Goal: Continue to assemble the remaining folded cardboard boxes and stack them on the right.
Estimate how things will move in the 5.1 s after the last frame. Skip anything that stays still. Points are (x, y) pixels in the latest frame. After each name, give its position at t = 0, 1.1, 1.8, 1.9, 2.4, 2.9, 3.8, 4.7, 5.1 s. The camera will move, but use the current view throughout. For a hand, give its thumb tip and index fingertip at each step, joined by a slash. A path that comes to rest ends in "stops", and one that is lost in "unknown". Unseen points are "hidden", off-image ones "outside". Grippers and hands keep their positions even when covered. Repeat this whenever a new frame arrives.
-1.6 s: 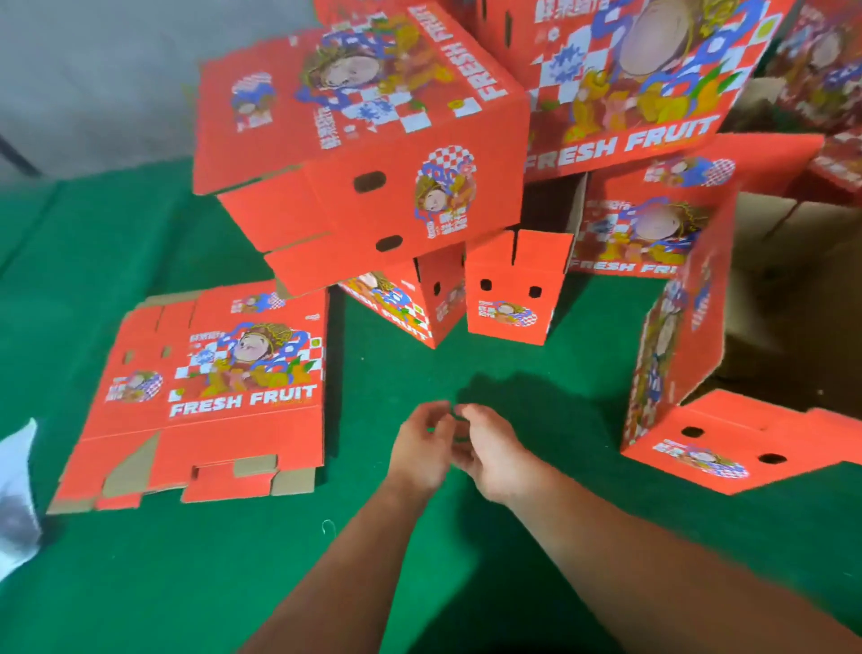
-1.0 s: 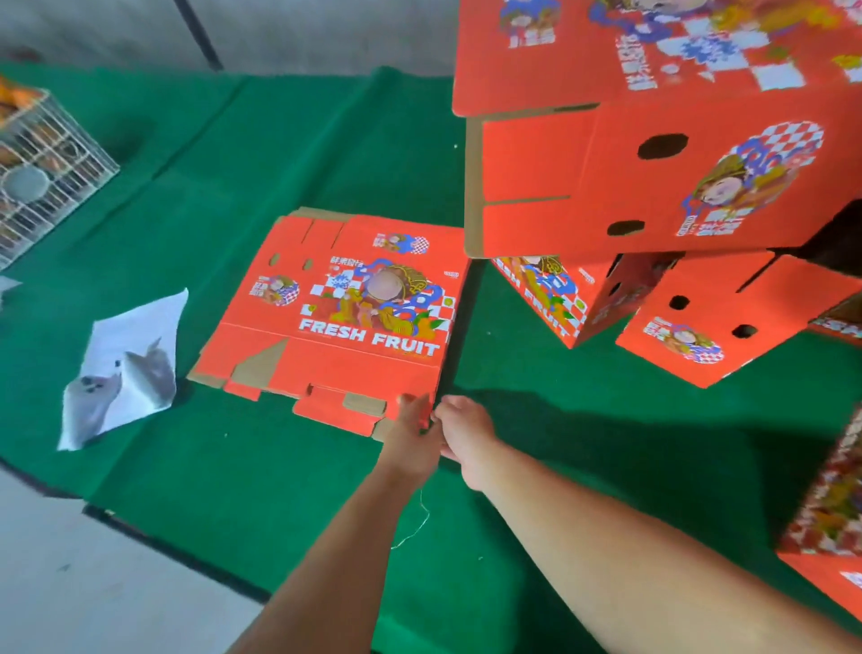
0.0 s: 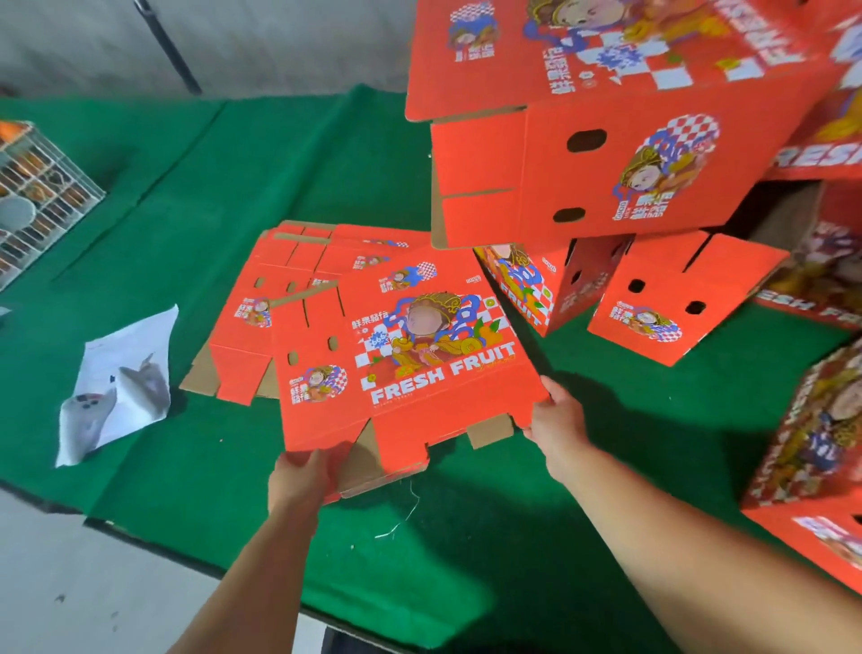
red Fresh Fruit cardboard box: (401, 371) (471, 413) (519, 470) (536, 465) (601, 426) (654, 357) (718, 230) (622, 306) (696, 357)
left hand: (330, 446)/(323, 459) (459, 507)/(395, 424) (527, 372)/(552, 323) (535, 367)/(561, 320) (574, 373)/(632, 288) (744, 424)/(609, 351) (495, 247)/(471, 211) (458, 324)/(430, 244) (519, 367)/(532, 313)
right hand: (541, 403)/(540, 378) (627, 418)/(624, 398) (517, 524)/(536, 438) (525, 552)/(576, 513) (625, 439)/(638, 419) (811, 373)/(814, 325) outside (829, 254)/(752, 258) (861, 334)/(775, 329)

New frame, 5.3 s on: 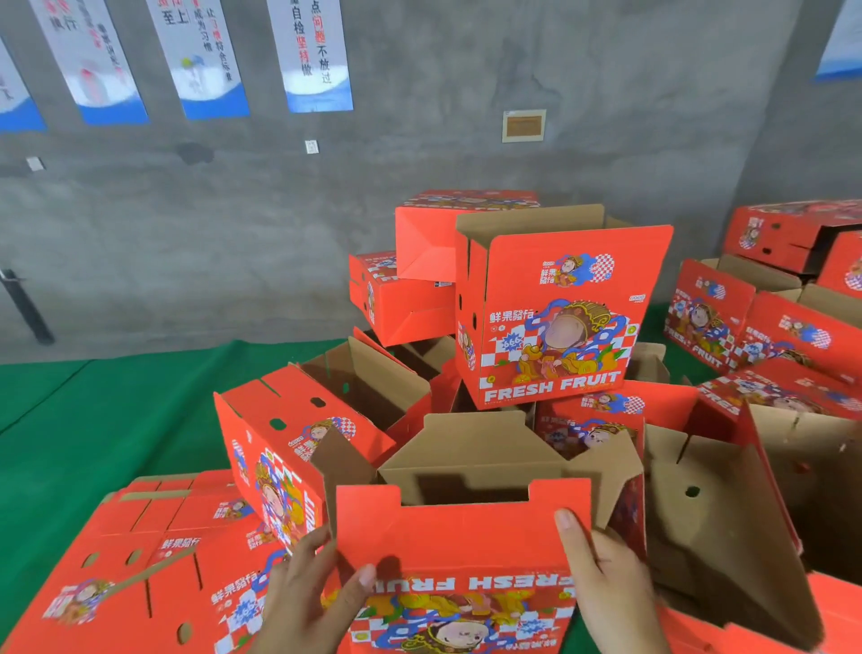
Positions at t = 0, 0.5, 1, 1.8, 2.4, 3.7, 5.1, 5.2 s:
red Fresh Fruit cardboard box: (465, 539) (473, 548) (473, 563) (473, 572) (476, 590) (478, 556) (609, 561) (649, 574)
left hand: (376, 573)/(371, 521) (368, 540)/(355, 500) (410, 505)/(417, 489) (437, 527)/(385, 454) (423, 543)/(367, 485) (504, 631)/(398, 511) outside/(569, 650) outside/(582, 644)
right hand: (561, 514)/(547, 534) (561, 539)/(613, 466) (549, 574)/(527, 519) (493, 527)/(520, 468) (509, 552)/(534, 499) outside/(582, 553) outside outside

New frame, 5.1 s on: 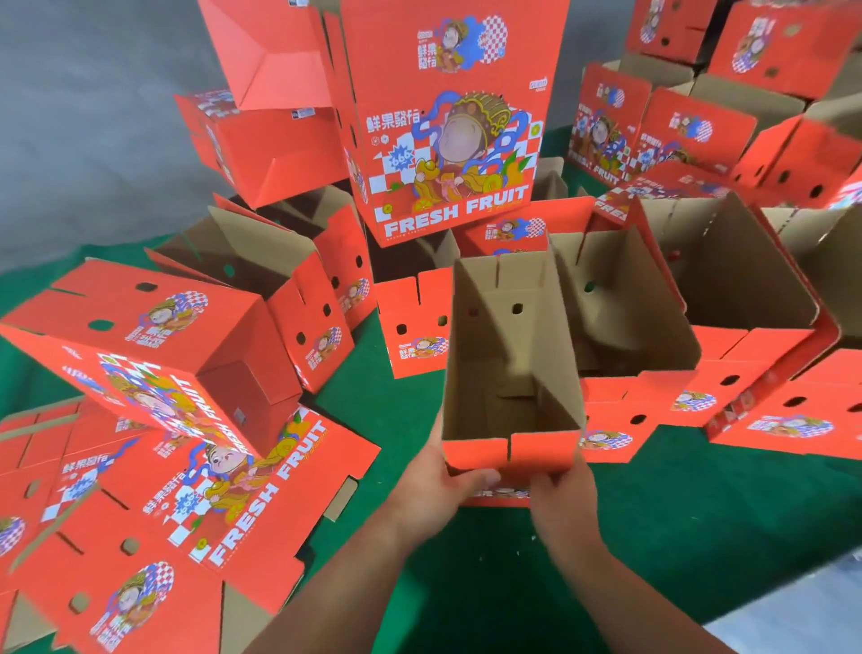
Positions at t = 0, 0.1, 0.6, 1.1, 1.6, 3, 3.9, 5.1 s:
red Fresh Fruit cardboard box: (512, 371) (545, 373) (529, 389) (525, 322) stops
red Fresh Fruit cardboard box: (202, 533) (202, 533) (202, 533) (202, 533) (216, 532) (219, 482) (306, 437) (309, 450)
left hand: (495, 478)/(476, 446) (509, 486)/(488, 439) (500, 477)/(484, 442) (434, 455)/(433, 441) (302, 530)/(304, 515) (50, 569)/(150, 549) (370, 505)/(393, 506) (167, 520)/(192, 476)
right hand: (541, 483)/(539, 448) (568, 486)/(564, 459) (551, 489)/(573, 444) (558, 441)/(570, 418) (340, 503)/(335, 491) (262, 474)/(294, 458) (393, 450)/(379, 424) (283, 423)/(287, 418)

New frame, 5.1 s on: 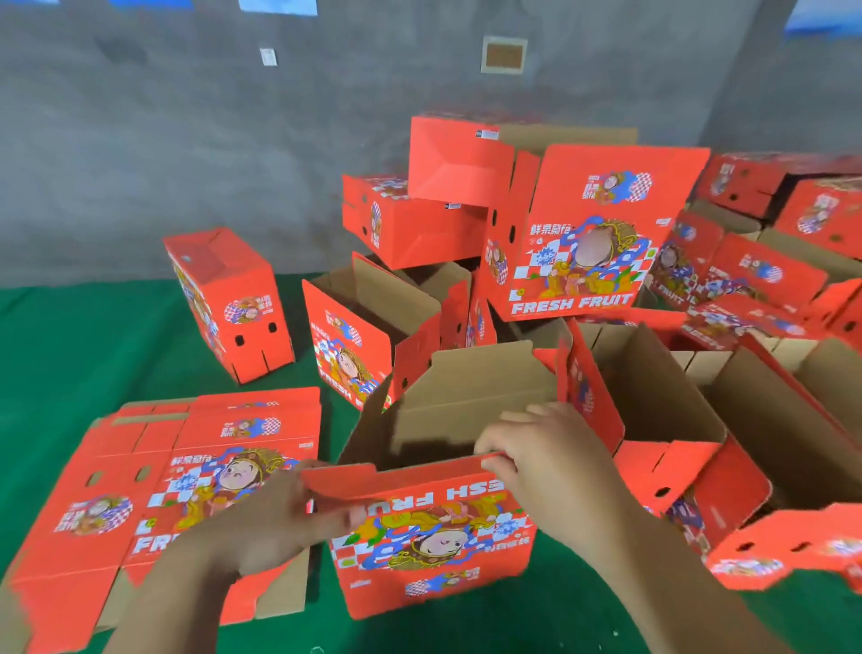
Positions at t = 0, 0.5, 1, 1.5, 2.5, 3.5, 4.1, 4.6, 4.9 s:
red Fresh Fruit cardboard box: (438, 485) (452, 469) (465, 494) (449, 521) (479, 514) (477, 503) (477, 525) (491, 518) (486, 501)
left hand: (368, 512)/(377, 480) (375, 482)/(382, 476) (376, 489)/(351, 428) (320, 406)/(345, 391) (381, 444)/(385, 388) (431, 459)/(394, 391) (443, 479)/(417, 420) (358, 428)/(397, 444) (368, 451)/(392, 438)
right hand: (477, 448)/(475, 445) (539, 492)/(523, 450) (577, 470)/(610, 502) (545, 478)/(568, 432) (464, 515)/(469, 476) (556, 475)/(549, 481) (500, 466)/(533, 404) (552, 406)/(542, 419) (574, 379)/(583, 383)

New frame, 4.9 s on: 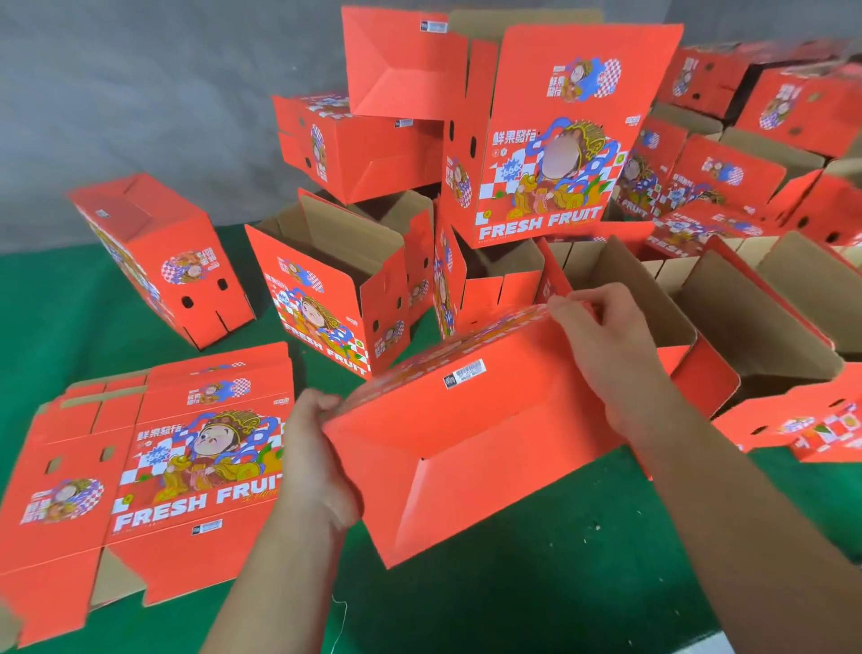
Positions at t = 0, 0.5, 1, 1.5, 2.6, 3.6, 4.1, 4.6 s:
red Fresh Fruit cardboard box: (471, 432) (469, 324) (625, 241) (700, 257) hidden (700, 258) stops
red Fresh Fruit cardboard box: (155, 479) (155, 479) (155, 479) (155, 479) (127, 471) (253, 420) (306, 418) (330, 440)
left hand: (343, 398)/(367, 382) (370, 352)/(343, 316) (604, 298)/(588, 264) (575, 318)/(597, 301) (279, 560)/(265, 506) (318, 513)/(288, 465) (284, 438)/(310, 445) (198, 372)/(224, 387)
right hand: (552, 297)/(561, 301) (596, 339)/(610, 302) (632, 343)/(703, 296) (758, 335)/(809, 258) (280, 561)/(278, 509) (411, 405)/(394, 393) (443, 385)/(445, 350) (494, 337)/(485, 317)

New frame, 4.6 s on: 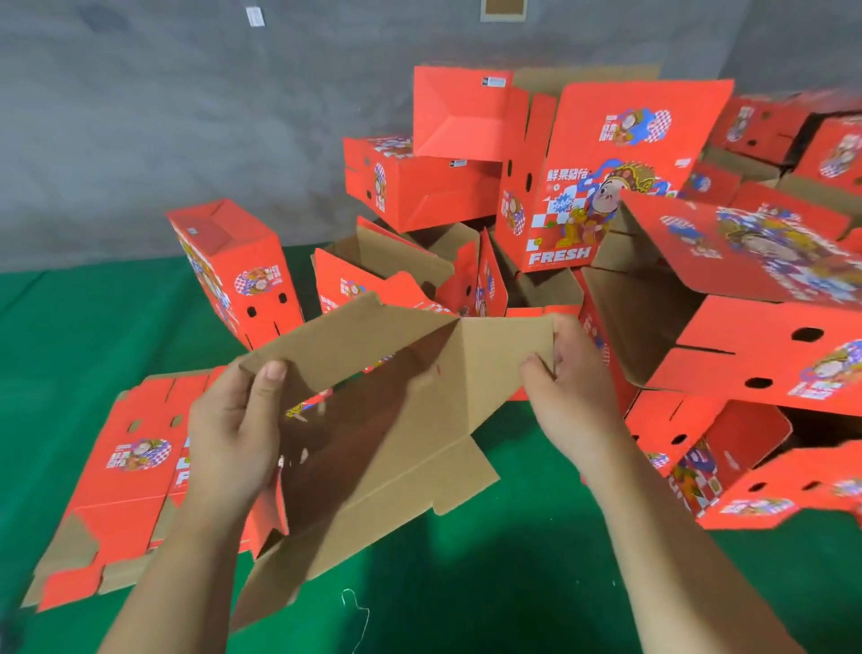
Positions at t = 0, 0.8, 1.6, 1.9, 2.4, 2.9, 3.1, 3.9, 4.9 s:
red Fresh Fruit cardboard box: (391, 425) (451, 419) (476, 450) (470, 446) (474, 456) (417, 460) (416, 469) (426, 320) (445, 359)
left hand: (273, 367)/(296, 381) (379, 332)/(383, 358) (384, 524)/(393, 428) (391, 455)/(399, 415) (376, 479)/(370, 491) (322, 430)/(323, 414) (329, 432)/(327, 416) (305, 313)/(302, 284) (364, 396)/(366, 396)
right hand: (532, 360)/(524, 341) (597, 366)/(596, 305) (540, 422)/(562, 458) (547, 415)/(565, 452) (548, 424)/(575, 457) (541, 410)/(548, 462) (566, 403)/(539, 451) (565, 322)/(550, 325) (545, 372)/(525, 350)

